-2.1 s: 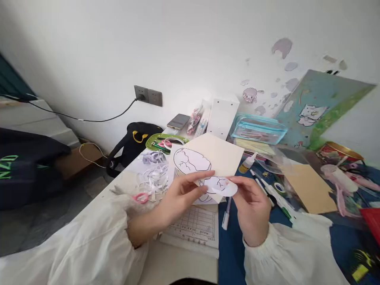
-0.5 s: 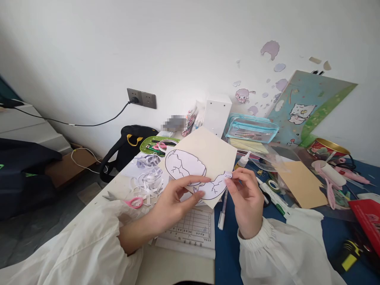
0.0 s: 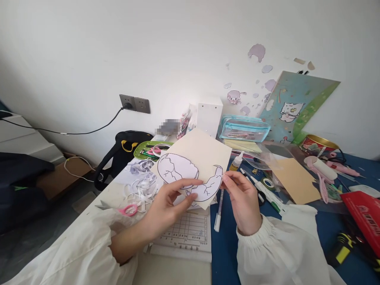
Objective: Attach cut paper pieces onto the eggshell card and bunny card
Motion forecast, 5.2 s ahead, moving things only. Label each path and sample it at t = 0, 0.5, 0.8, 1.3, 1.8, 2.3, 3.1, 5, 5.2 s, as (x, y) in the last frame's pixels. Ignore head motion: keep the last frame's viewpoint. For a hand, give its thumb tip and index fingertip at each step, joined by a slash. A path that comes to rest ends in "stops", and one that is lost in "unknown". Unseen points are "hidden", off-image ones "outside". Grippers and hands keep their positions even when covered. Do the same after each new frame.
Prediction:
cream card with cracked egg drawing: (195, 160) (196, 160) (203, 163) (208, 158) (213, 132) outside (283, 180) (228, 8) outside
crescent eggshell paper cutout: (208, 189) (208, 190) (212, 195) (212, 194) (221, 178) (226, 107) hidden (233, 104) (235, 107)
left hand: (198, 195)/(203, 185) (197, 195)/(203, 186) (199, 199)/(206, 191) (200, 195)/(203, 187) (210, 178)/(217, 162) (192, 86)/(193, 85) (193, 109)/(202, 112) (193, 105)/(193, 106) (192, 107)/(190, 107)
right hand: (224, 175)/(223, 176) (219, 181)/(218, 175) (225, 175)/(232, 160) (231, 177)/(253, 160) (228, 160)/(214, 168) (222, 72)/(222, 95) (238, 117)/(219, 114) (212, 105)/(215, 140) (211, 107)/(209, 138)

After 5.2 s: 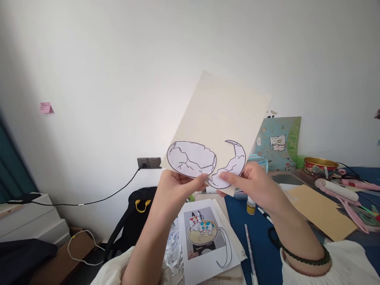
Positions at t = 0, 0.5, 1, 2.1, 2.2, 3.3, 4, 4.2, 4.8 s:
cream card with cracked egg drawing: (218, 129) (219, 134) (218, 148) (214, 147) (215, 145) (215, 138) (221, 142) (219, 134) (223, 144)
crescent eggshell paper cutout: (232, 170) (235, 171) (237, 174) (236, 175) (237, 173) (222, 180) (217, 175) (215, 177) (217, 183)
left hand: (209, 175)/(207, 173) (218, 183)/(217, 184) (220, 190)/(219, 197) (226, 200)/(223, 192) (222, 192)/(223, 195) (220, 177)/(215, 177) (225, 177)/(218, 173) (227, 178)/(216, 168) (228, 182)/(220, 166)
right hand: (220, 175)/(223, 191) (220, 181)/(221, 200) (224, 190)/(244, 219) (225, 192)/(228, 205) (225, 192)/(232, 205) (225, 169)/(227, 193) (226, 164)/(223, 166) (231, 157)/(228, 152) (231, 156)/(230, 145)

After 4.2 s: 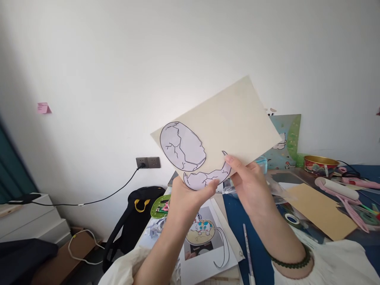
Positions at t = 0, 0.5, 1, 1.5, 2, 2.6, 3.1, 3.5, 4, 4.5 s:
cream card with cracked egg drawing: (215, 133) (219, 143) (215, 128) (220, 122) (217, 127) (213, 142) (227, 138) (230, 139) (229, 141) (227, 143)
crescent eggshell paper cutout: (211, 177) (213, 183) (208, 171) (210, 171) (209, 171) (210, 175) (218, 180) (222, 179) stops
left hand: (222, 178)/(212, 168) (224, 182)/(216, 166) (207, 168)/(207, 170) (206, 168)/(203, 175) (204, 168)/(201, 178) (205, 171)/(202, 177) (215, 175)/(213, 187) (206, 171)/(207, 176) (203, 168)/(205, 181) (203, 168)/(205, 182)
right hand: (226, 156)/(224, 151) (227, 156)/(226, 144) (217, 160)/(212, 169) (217, 159)/(215, 183) (211, 168)/(210, 182) (224, 160)/(219, 179) (231, 153)/(230, 144) (235, 151)/(239, 138) stops

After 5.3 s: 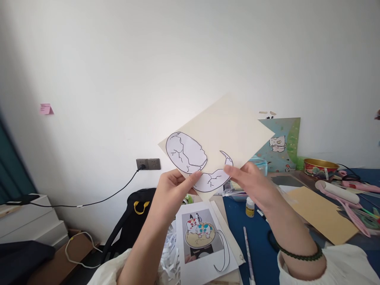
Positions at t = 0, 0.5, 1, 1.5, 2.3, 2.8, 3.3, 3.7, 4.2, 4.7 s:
cream card with cracked egg drawing: (217, 142) (216, 143) (217, 137) (220, 134) (231, 143) (230, 145) (232, 143) (233, 143) (224, 143) (197, 135)
crescent eggshell paper cutout: (216, 180) (216, 179) (216, 179) (216, 179) (224, 180) (224, 180) (223, 180) (224, 181) (219, 182) (204, 172)
left hand: (205, 172)/(204, 180) (216, 178)/(212, 186) (214, 179)/(212, 183) (215, 179)/(212, 187) (204, 172)/(208, 182) (210, 176)/(209, 185) (211, 181)/(206, 186) (208, 174)/(205, 186) (209, 175)/(207, 182) (198, 167)/(197, 171)
right hand: (222, 167)/(215, 164) (221, 165)/(222, 190) (220, 177)/(220, 191) (227, 158)/(223, 158) (234, 151)/(237, 142) (234, 151)/(239, 140) (234, 151)/(238, 142) (234, 152)/(238, 140) (231, 151)/(227, 147) (217, 183)/(215, 186)

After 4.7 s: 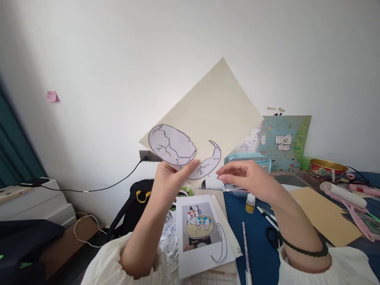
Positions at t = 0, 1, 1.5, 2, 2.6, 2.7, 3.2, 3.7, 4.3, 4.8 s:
cream card with cracked egg drawing: (202, 128) (187, 125) (193, 130) (206, 176) (210, 179) (211, 179) (214, 180) (217, 180) stops
crescent eggshell paper cutout: (207, 166) (195, 161) (202, 164) (214, 197) (217, 199) (218, 199) (220, 201) (222, 203) stops
thin curved paper cutout: (224, 243) (219, 230) (216, 233) (215, 244) (215, 264) (211, 261) (221, 250) (213, 253) (212, 261) (210, 271)
printed cat picture sheet: (200, 230) (194, 222) (194, 224) (182, 224) stops
left hand: (201, 161)/(199, 164) (189, 157)/(184, 169) (196, 160)/(194, 162) (208, 193)/(210, 194) (211, 195)/(212, 192) (212, 195)/(212, 193) (214, 197)/(214, 197) (217, 199)/(217, 200) (218, 200)/(217, 203) (218, 201)/(218, 204)
right hand: (219, 178)/(217, 181) (219, 227)/(216, 219) (219, 234)/(214, 220) (225, 241)/(217, 251) (219, 259)/(211, 255) (218, 255)/(208, 251) (220, 239)/(215, 228) (221, 244)/(216, 252) (219, 253)/(211, 254) (216, 261)/(207, 262)

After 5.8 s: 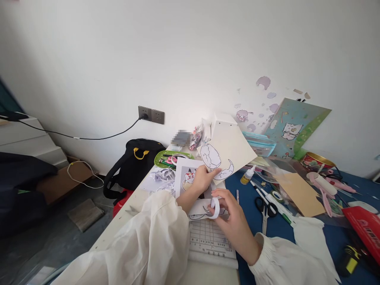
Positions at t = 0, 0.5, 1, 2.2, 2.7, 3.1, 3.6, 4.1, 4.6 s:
cream card with cracked egg drawing: (226, 151) (227, 151) (227, 152) (227, 151) (225, 152) (221, 138) (206, 72) (236, 87) (263, 101)
crescent eggshell paper cutout: (226, 173) (227, 173) (227, 173) (227, 173) (226, 173) (230, 157) (235, 131) (239, 139) (242, 147)
thin curved paper cutout: (216, 207) (214, 215) (216, 218) (209, 200) (218, 194) (247, 177) (318, 134) (298, 148) (264, 147)
left hand: (221, 169)/(214, 176) (220, 168)/(216, 174) (220, 169)/(217, 174) (220, 169)/(218, 168) (221, 168)/(220, 168) (227, 153)/(223, 150) (229, 113)/(222, 106) unknown
right hand: (214, 208)/(212, 199) (216, 219)/(204, 201) (211, 220)/(205, 212) (208, 202)/(213, 203) (218, 192)/(220, 193) unknown

